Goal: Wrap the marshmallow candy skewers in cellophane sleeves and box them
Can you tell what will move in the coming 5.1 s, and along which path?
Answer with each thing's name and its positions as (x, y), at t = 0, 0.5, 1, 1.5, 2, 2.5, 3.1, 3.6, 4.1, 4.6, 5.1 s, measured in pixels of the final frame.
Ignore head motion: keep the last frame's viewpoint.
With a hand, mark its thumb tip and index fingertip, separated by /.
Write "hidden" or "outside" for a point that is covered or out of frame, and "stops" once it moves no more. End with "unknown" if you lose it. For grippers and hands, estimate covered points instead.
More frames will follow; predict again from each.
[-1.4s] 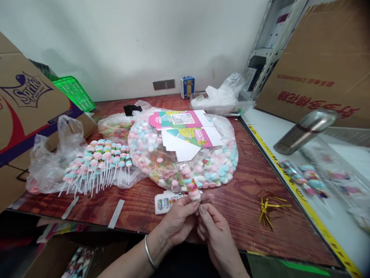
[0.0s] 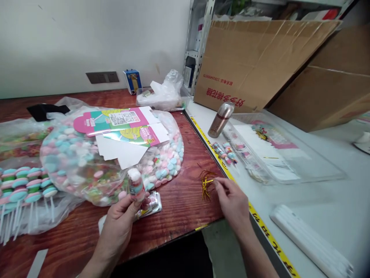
wrapped marshmallow skewer: (136, 186) (149, 181) (161, 178) (174, 176) (160, 173) (167, 177) (158, 196) (83, 277) hidden hidden hidden
gold twist tie: (208, 181) (205, 170) (196, 166) (163, 189) (154, 192) (155, 192) hidden hidden hidden hidden hidden
stack of printed cellophane sleeves: (139, 210) (139, 210) (139, 210) (139, 210) (139, 210) (139, 210) (139, 210) (139, 210) (139, 210) (148, 201) (149, 207)
left hand: (143, 197)/(146, 196) (152, 192)/(153, 187) (149, 186)/(156, 189) (156, 189)/(163, 180) (157, 190)/(159, 190) (151, 197)/(159, 189) (133, 202)/(161, 201) (90, 277)/outside unknown
right hand: (215, 182)/(210, 179) (212, 168)/(206, 173) (198, 177)/(196, 179) (163, 192)/(163, 198) (155, 200)/(157, 186) (153, 199)/(156, 201) (159, 203)/(158, 206) (140, 213)/(138, 213) (140, 206)/(141, 210) (150, 201)/(152, 201) (184, 184)/(185, 181)

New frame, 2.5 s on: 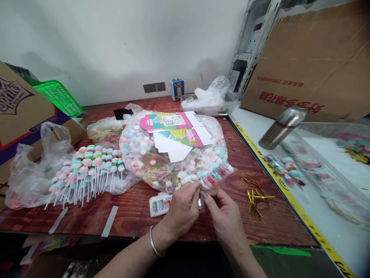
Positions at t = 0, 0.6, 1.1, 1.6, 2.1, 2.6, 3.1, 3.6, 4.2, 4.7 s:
wrapped marshmallow skewer: (214, 177) (209, 191) (150, 231) hidden hidden hidden hidden hidden hidden hidden
stack of printed cellophane sleeves: (164, 204) (164, 204) (164, 204) (164, 204) (176, 199) (179, 206) (196, 198) (194, 199) (186, 198) (195, 196)
left hand: (198, 191)/(206, 187) (191, 188)/(212, 195) (154, 233)/(155, 237) unknown
right hand: (202, 192)/(202, 196) (210, 197)/(208, 199) (187, 202)/(184, 202) (182, 198)/(182, 202) (196, 195)/(196, 196) (234, 187)/(235, 186) (230, 194)/(233, 194) (220, 200)/(222, 199) (207, 203)/(207, 197) (208, 202)/(207, 189)

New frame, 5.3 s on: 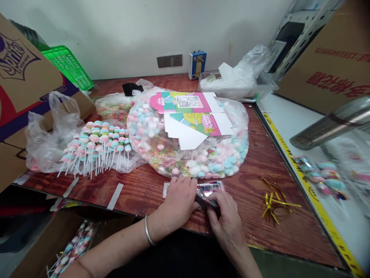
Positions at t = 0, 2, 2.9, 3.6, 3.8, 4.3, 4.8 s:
stack of printed cellophane sleeves: (203, 194) (210, 189) (207, 190) (203, 201) (207, 202) (210, 201) (206, 208)
left hand: (198, 203)/(198, 187) (196, 198)/(199, 202) (189, 193)/(193, 193) (208, 214)/(208, 210) (211, 223)/(213, 217) (214, 226)/(217, 225) (210, 229)/(219, 229)
right hand: (212, 204)/(207, 200) (227, 194)/(243, 176) (223, 184)/(224, 191) unknown

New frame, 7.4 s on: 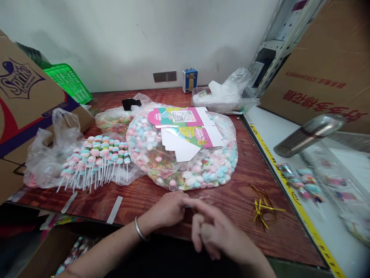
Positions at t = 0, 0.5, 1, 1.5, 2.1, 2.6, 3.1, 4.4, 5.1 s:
stack of printed cellophane sleeves: hidden (184, 192) (190, 191) (188, 204) (190, 208) (192, 205) (189, 193) (172, 202) (168, 208)
single printed cellophane sleeve: hidden hidden hidden hidden hidden hidden hidden (227, 205) (182, 207)
left hand: (188, 211)/(188, 213) (191, 194)/(191, 194) (195, 200)/(195, 199) (195, 203)/(194, 200) (194, 208)/(194, 200) (198, 205)/(197, 196) (190, 192)/(195, 187) (165, 203)/(170, 203) (177, 200)/(175, 194)
right hand: (198, 227)/(182, 200) (219, 212)/(206, 222) (235, 197)/(209, 190) (216, 199)/(204, 198) (206, 222)/(201, 224) (201, 215)/(205, 204) (251, 206)/(221, 191) (242, 205)/(243, 209) (192, 212)/(194, 203)

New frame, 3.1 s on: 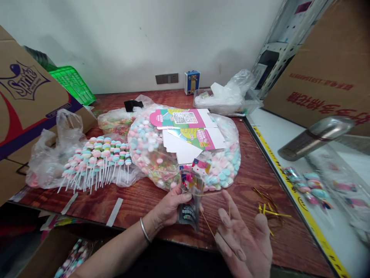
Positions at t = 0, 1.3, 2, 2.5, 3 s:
stack of printed cellophane sleeves: (190, 195) (171, 209) (157, 220) stops
single printed cellophane sleeve: hidden (230, 209) (183, 211) (170, 199) (166, 202)
left hand: (192, 194)/(197, 189) (166, 205)/(171, 206) (178, 202)/(176, 197) (166, 192)/(163, 196) (163, 195)/(163, 196)
right hand: (256, 211)/(224, 194) (246, 209)/(246, 214) (194, 215)/(196, 206) (210, 203)/(198, 200) (178, 211)/(175, 203)

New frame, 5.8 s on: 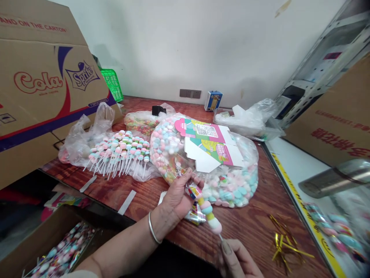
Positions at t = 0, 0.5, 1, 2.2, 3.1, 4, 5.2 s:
single printed cellophane sleeve: (187, 181) (193, 187) (196, 190) (202, 197) (208, 190) (234, 213) (241, 224)
pastel marshmallow skewer: hidden (205, 206) (204, 205) (202, 195) (208, 190) (234, 213) (241, 224)
left hand: (192, 168)/(190, 174) (200, 175)/(197, 183) (204, 177)/(200, 183) (212, 190)/(210, 197) unknown

